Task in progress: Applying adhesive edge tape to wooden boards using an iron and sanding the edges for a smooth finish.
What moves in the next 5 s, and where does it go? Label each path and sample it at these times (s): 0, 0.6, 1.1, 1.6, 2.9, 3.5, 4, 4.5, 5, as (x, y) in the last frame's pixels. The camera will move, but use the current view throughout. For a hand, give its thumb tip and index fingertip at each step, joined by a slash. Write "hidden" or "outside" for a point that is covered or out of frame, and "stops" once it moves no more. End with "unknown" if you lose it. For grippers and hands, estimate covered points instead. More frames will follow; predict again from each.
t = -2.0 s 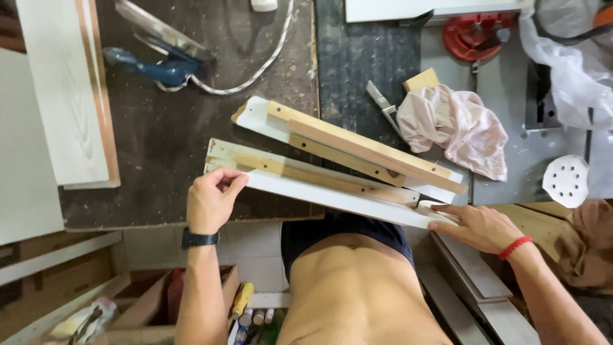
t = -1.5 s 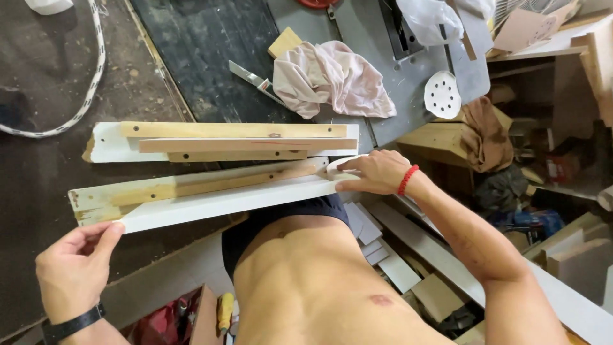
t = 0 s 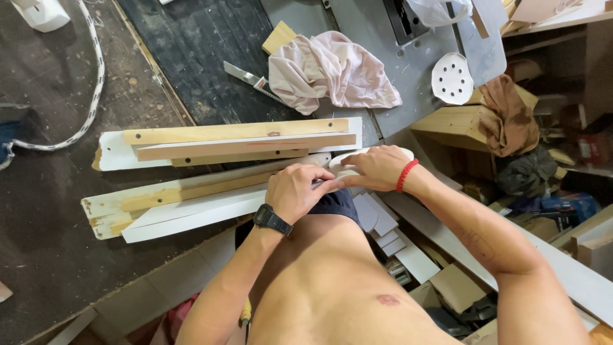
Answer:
roll of white edge tape: (369, 160) (381, 159) (356, 182) (367, 177) (414, 182) (411, 179) (403, 184) (396, 174) (395, 141)
strip of white edge tape: (230, 209) (231, 212) (221, 215) (224, 215) (274, 95) (293, 60) stops
strip of white edge tape: hidden hidden hidden hidden hidden hidden hidden (348, 164) (262, 146)
left hand: (335, 182)/(331, 181) (339, 189)/(333, 182) (334, 184)/(333, 181) (334, 183)/(335, 179) (367, 106)/(364, 103) (374, 123)/(373, 85) (386, 188)/(377, 175) (325, 153)/(326, 153) (154, 150)/(149, 149)
right hand: (333, 184)/(343, 166) (331, 184)/(346, 165) (335, 186)/(350, 175) (353, 179)/(363, 173) (407, 179)/(401, 172) (410, 179)/(401, 170) (400, 189)/(381, 165) (390, 182)/(376, 153) (375, 144)/(370, 138)

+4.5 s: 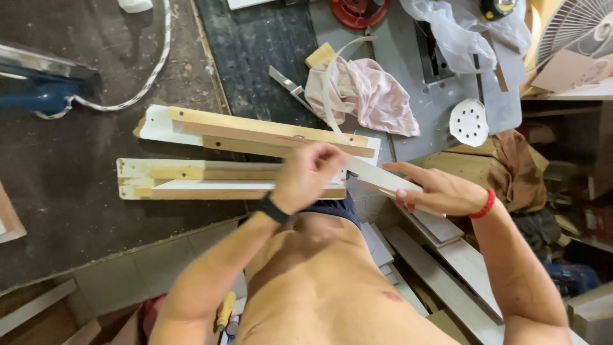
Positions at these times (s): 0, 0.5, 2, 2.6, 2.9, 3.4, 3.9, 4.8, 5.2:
roll of white edge tape: (404, 189) (408, 162) (404, 162) (410, 160) (406, 161) (408, 162) (405, 159) (403, 167) (464, 173)
strip of white edge tape: (362, 171) (288, 141) (274, 140) (283, 141) (279, 140) (272, 141) stops
left hand: (344, 155)/(344, 156) (195, 123)/(191, 122) (179, 124)/(176, 126) (186, 124)/(183, 125) (183, 126)/(178, 126) (374, 147)/(382, 133) (371, 152)/(361, 152) (373, 148)/(360, 153) (369, 153)/(358, 155)
right hand: (398, 193)/(388, 168) (389, 161)/(385, 156) (374, 153)/(378, 150) (377, 152)/(381, 152) (375, 151)/(379, 149) (374, 153)/(377, 147) (373, 156)/(386, 145) (375, 158)/(389, 156) (450, 160)/(453, 160)

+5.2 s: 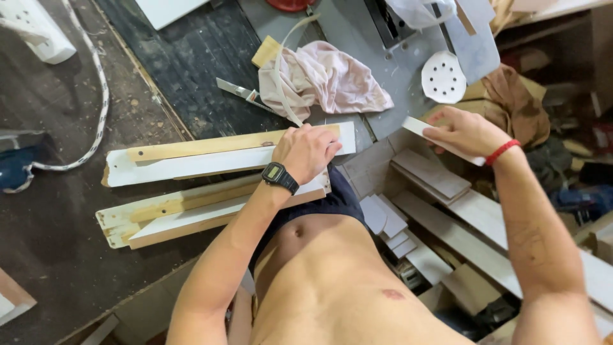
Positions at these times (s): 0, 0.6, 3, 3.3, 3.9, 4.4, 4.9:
roll of white edge tape: (441, 140) (382, 62) (344, 87) stops
strip of white edge tape: (238, 160) (235, 157) (217, 236) (200, 233) (242, 241) (235, 226) (227, 225)
pale pink cloth: (324, 80) (324, 80) (505, 37) (390, 164) (322, 210) (335, 216) (335, 216)
left hand: (338, 143)/(329, 147) (342, 147)/(330, 133) (249, 235)/(251, 224) (255, 233)/(254, 224) (243, 251)/(224, 246) (161, 248)/(163, 242) (135, 246)/(129, 241)
right hand: (423, 130)/(428, 127) (377, 106)/(374, 78) (516, 166)/(520, 128) (371, 218)/(365, 184) (327, 228)/(333, 221) (328, 204)/(336, 208) (322, 193)/(328, 199)

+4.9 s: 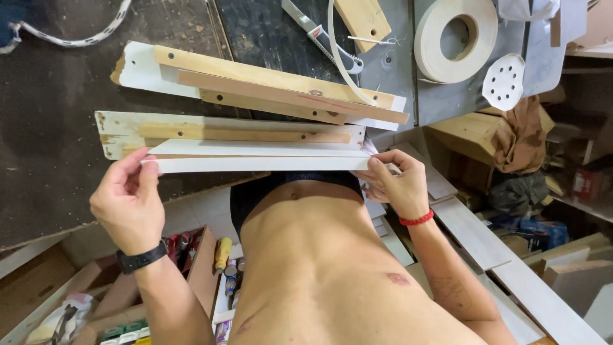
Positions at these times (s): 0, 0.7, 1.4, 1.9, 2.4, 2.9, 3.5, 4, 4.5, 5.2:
strip of white edge tape: (262, 165) (263, 159) (266, 157) (258, 155) (258, 161) (260, 149) (260, 149) (260, 149) (260, 149) hidden
pale pink cloth: (374, 187) (367, 181) (367, 184) (368, 182) (365, 184) (366, 196) (423, 261) (380, 233) (305, 218) (245, 188)
left hand: (152, 159)/(146, 151) (148, 153)/(134, 150) (153, 149)/(136, 145) (151, 147)/(137, 141) (146, 149)/(142, 142) (296, 246)/(298, 230) (426, 263)/(420, 260) (340, 261)/(335, 250) (200, 238)/(197, 226) (52, 171)/(61, 166)
right hand: (370, 160)/(372, 168) (371, 159)/(373, 158) (374, 157)/(376, 159) (375, 157)/(377, 159) (375, 161)/(376, 163) (393, 225)/(398, 195) (445, 256)/(439, 248) (422, 260)/(419, 257) (406, 221)/(403, 210) (443, 182)/(448, 177)

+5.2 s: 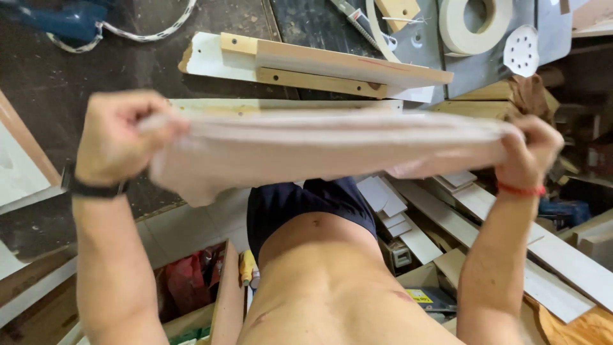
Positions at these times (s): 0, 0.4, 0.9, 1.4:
pale pink cloth: (326, 146) (324, 124) (335, 123) (347, 121)
left hand: (182, 125)/(181, 126) (322, 133)/(319, 110) (348, 127)/(350, 126) (294, 136)/(293, 128)
right hand: (497, 131)/(498, 129) (382, 133)/(386, 118) (372, 128)/(370, 123) (406, 128)/(407, 122)

